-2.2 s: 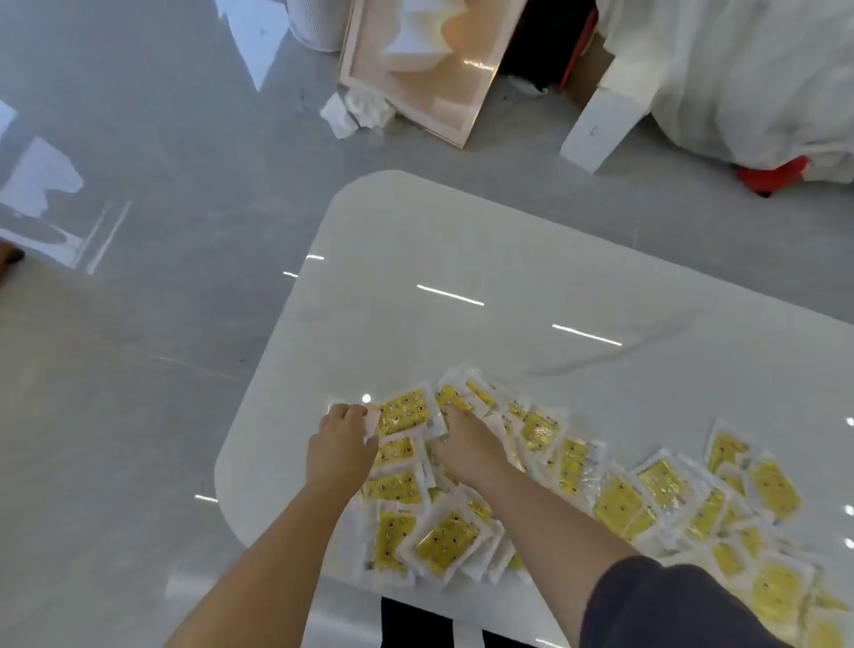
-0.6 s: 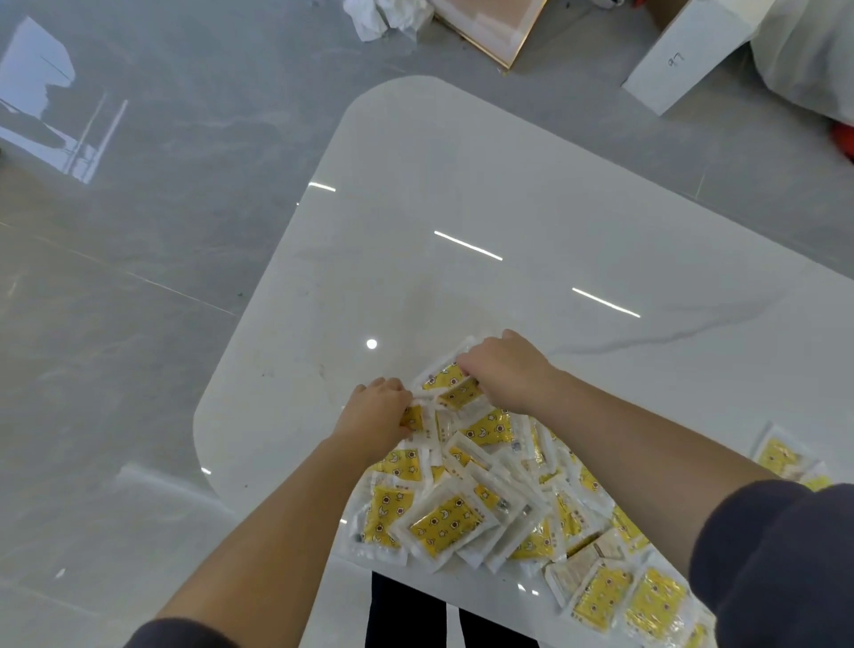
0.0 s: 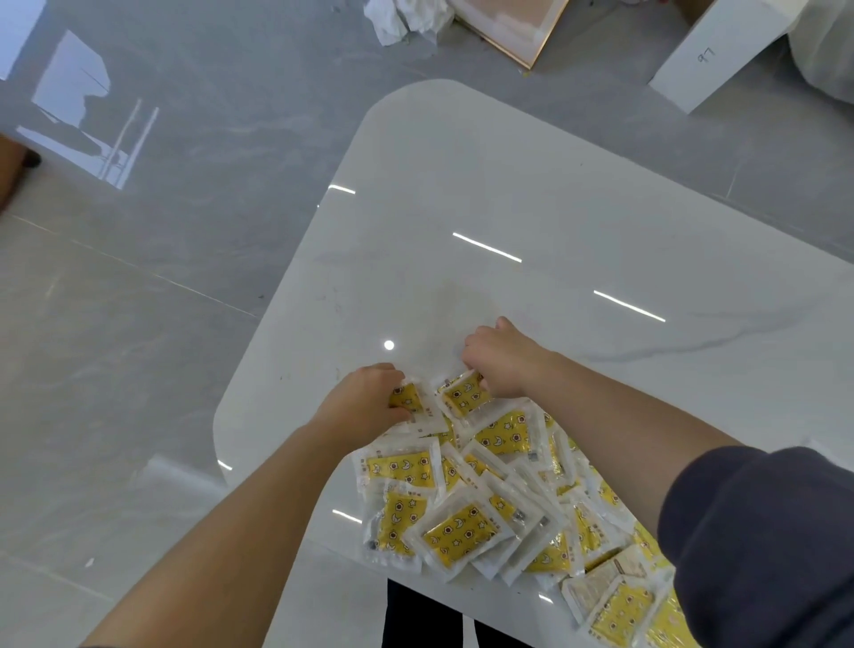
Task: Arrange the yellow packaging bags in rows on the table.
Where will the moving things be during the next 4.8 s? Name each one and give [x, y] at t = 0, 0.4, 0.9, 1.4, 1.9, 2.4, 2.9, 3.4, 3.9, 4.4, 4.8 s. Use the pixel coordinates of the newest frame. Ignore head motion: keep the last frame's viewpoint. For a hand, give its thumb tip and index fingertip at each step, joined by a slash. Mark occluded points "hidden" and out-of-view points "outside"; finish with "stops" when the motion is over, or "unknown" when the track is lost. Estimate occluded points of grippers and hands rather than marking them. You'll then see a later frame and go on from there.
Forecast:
yellow packets with white borders: [407, 399] [381, 358] [433, 206] [474, 149] [519, 170] stops
yellow packets with white borders: [466, 393] [483, 374] [536, 205] [560, 183] [587, 203] stops
yellow packets with white borders: hidden [427, 428] [427, 428] [427, 428] [427, 428] [427, 428] [437, 426] [436, 423] [407, 440] [417, 473] [395, 454]
yellow packet with white border: [506, 434] [506, 434] [506, 434] [506, 434] [506, 434] [506, 434] [506, 434] [487, 433] [482, 447] [480, 438] [493, 487]
left hand: [409, 404]/[395, 402] [393, 361]/[372, 364] [447, 193]/[430, 199] [487, 131]/[465, 137] [503, 154]/[499, 138] [480, 328]/[478, 308] [436, 428]/[426, 387] [420, 396]/[417, 403] [394, 413]/[390, 426] [422, 436]/[419, 440] [380, 418]/[383, 427]
right hand: [485, 368]/[482, 372] [494, 369]/[501, 357] [528, 215]/[538, 219] [558, 192]/[561, 201] [597, 216]/[590, 220] [545, 344]/[544, 335] [518, 396]/[495, 363] [486, 407]/[478, 395] [498, 421]/[484, 419] [503, 415]/[483, 410] [501, 452]/[493, 463]

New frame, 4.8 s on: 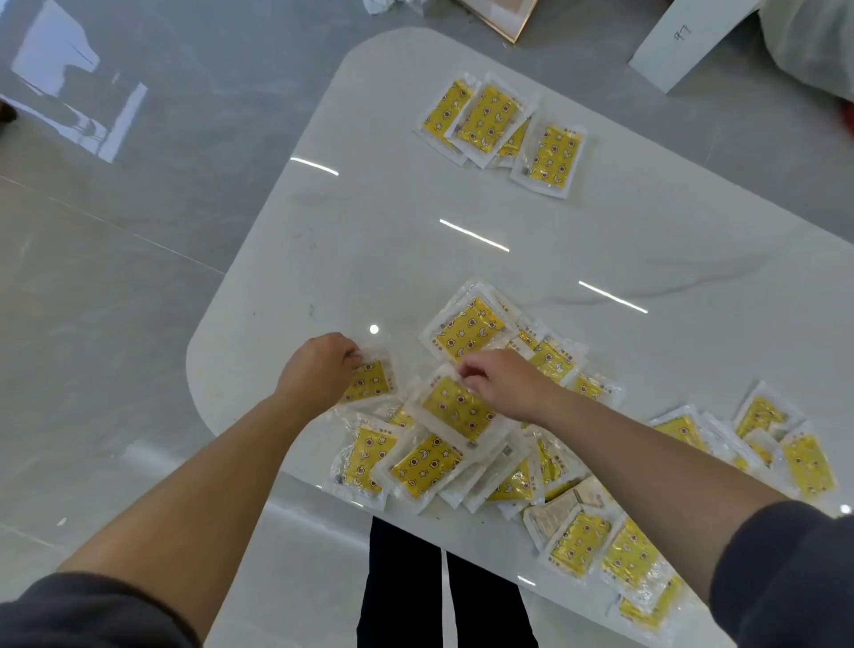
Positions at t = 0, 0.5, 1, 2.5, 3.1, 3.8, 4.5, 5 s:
yellow packets with white borders: [364, 379] [376, 382] [381, 359] [549, 166] [561, 151] stops
yellow packet with white border: [456, 406] [442, 449] [454, 425] [621, 180] [626, 181] [615, 184] stops
yellow packets with white borders: [426, 464] [426, 464] [426, 464] [426, 464] [426, 464] [426, 464] [407, 462] [409, 462]
left hand: [351, 347]/[354, 358] [364, 350]/[366, 359] [368, 329]/[366, 348] [545, 172]/[532, 125] [541, 228]/[557, 167] [395, 409]/[387, 383] [383, 445]/[371, 416] [388, 425]/[386, 411]
right hand: [466, 378]/[458, 387] [451, 422]/[434, 414] [467, 394]/[459, 406] [638, 180]/[638, 182] [614, 226]/[623, 199] [458, 443]/[449, 421] [417, 442]/[417, 406] [429, 417]/[421, 414]

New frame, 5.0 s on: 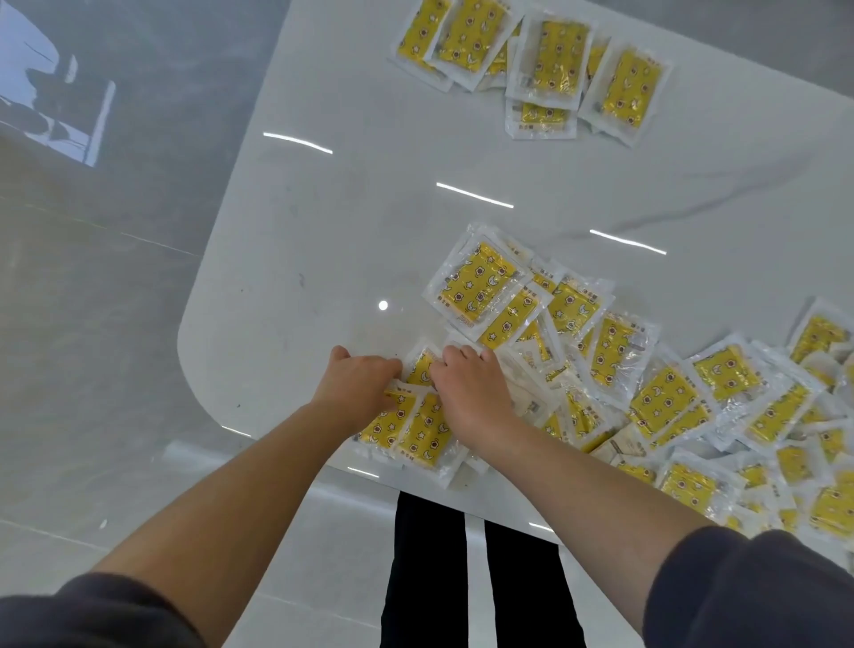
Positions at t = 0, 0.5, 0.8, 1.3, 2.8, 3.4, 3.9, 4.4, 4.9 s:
yellow packets with white borders: [387, 418] [417, 396] [397, 405] [403, 393] [672, 106] stops
yellow packets with white borders: [428, 430] [475, 420] [468, 420] [469, 406] [702, 128] [723, 119] stops
left hand: [401, 394]/[397, 380] [444, 357]/[442, 354] [416, 365]/[412, 371] [420, 363]/[416, 364] [676, 64]/[684, 29] [500, 291]/[489, 268] [489, 301]/[451, 258] [470, 289]/[449, 277] [480, 290]/[465, 255]
right hand: [444, 381]/[434, 378] [492, 388]/[495, 388] [479, 384]/[481, 385] [482, 382]/[483, 388] [741, 78]/[731, 63] [604, 312]/[589, 299] [542, 298]/[544, 292] [551, 278]/[547, 281] [489, 274]/[494, 270]

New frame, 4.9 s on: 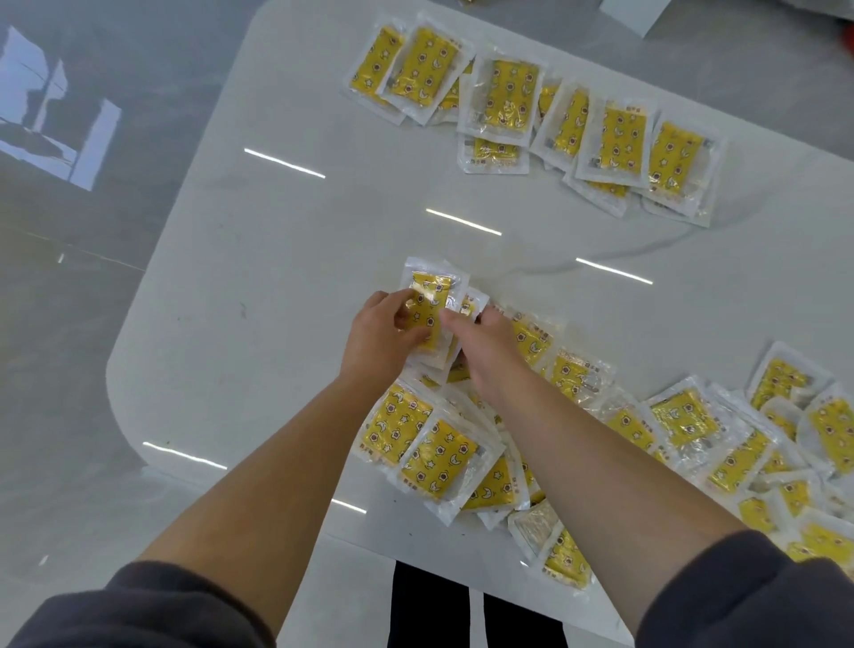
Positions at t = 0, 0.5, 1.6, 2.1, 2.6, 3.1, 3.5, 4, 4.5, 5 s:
small stack of yellow packets: [430, 309] [472, 337] [544, 410] [550, 398] [497, 409] [538, 380] [681, 269] [731, 176] [783, 197] [779, 194]
small stack of yellow packets: [439, 458] [439, 458] [444, 461] [424, 429] [415, 410] [426, 386] [546, 276] [654, 195] [683, 178] [707, 181]
left hand: [427, 324]/[414, 288] [397, 387]/[380, 361] [436, 426]/[432, 435] [409, 392]/[408, 409] [396, 381]/[400, 380] [414, 352]/[419, 352] [537, 245]/[540, 249] [660, 159]/[640, 155] [696, 141]/[672, 139] [717, 145]/[682, 144]
right hand: [435, 308]/[441, 305] [466, 325]/[510, 333] [546, 407]/[558, 402] [548, 406]/[551, 400] [492, 407]/[508, 401] [552, 388]/[558, 379] [687, 280]/[675, 276] [751, 176]/[741, 183] [800, 191]/[794, 193] [802, 182]/[793, 188]

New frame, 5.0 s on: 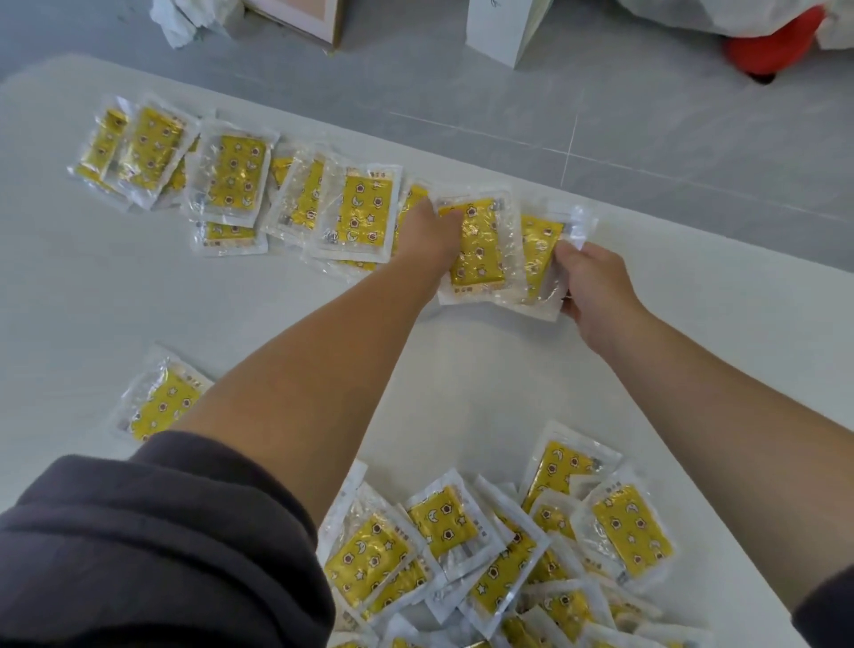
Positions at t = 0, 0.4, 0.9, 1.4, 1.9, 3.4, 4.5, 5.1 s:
small stack of yellow packets: [538, 257] [618, 276] stops
small stack of yellow packets: [475, 243] [513, 248] stops
small stack of yellow packets: hidden hidden hidden [218, 545] [234, 529] [193, 419] [150, 400] [149, 362]
yellow packets with white borders: [188, 488] [188, 488] [188, 488] [188, 488] [190, 487] [185, 486] [178, 393] [176, 371]
left hand: [455, 211]/[440, 207] [475, 215]/[478, 195] [384, 368]/[388, 360] [178, 531]/[162, 496] [185, 572]/[167, 489] [127, 418]/[124, 423] [79, 397]/[87, 399] [77, 360]/[92, 357]
right hand: [555, 244]/[543, 253] [665, 264]/[657, 284] [530, 388]/[540, 353] [249, 521]/[251, 505] [199, 532]/[205, 522] [214, 459]/[212, 469] [182, 375]/[187, 379] [148, 363]/[168, 343]

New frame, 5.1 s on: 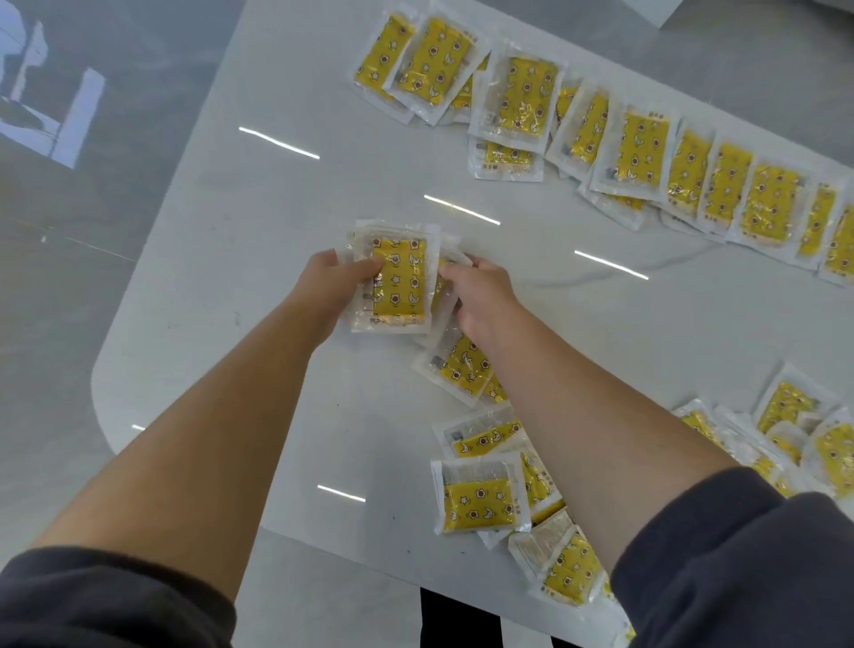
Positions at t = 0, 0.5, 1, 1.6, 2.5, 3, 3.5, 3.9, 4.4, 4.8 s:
small stack of yellow packets: [398, 278] [467, 291] [701, 294] [837, 246] outside [850, 247] outside stops
yellow packets with white borders: [442, 287] [488, 349] [785, 305] outside outside outside outside outside hidden hidden
left hand: [381, 264]/[378, 265] [451, 289]/[457, 291] [714, 275]/[698, 285] outside/[801, 195] outside outside [746, 374]/[741, 380] [544, 417]/[542, 424] [471, 368]/[425, 329] [477, 363]/[439, 340]
right hand: [434, 276]/[441, 260] [486, 306]/[485, 287] [818, 301]/[802, 288] outside outside outside outside [669, 430]/[666, 395] [549, 366]/[562, 355] [531, 352]/[538, 350]

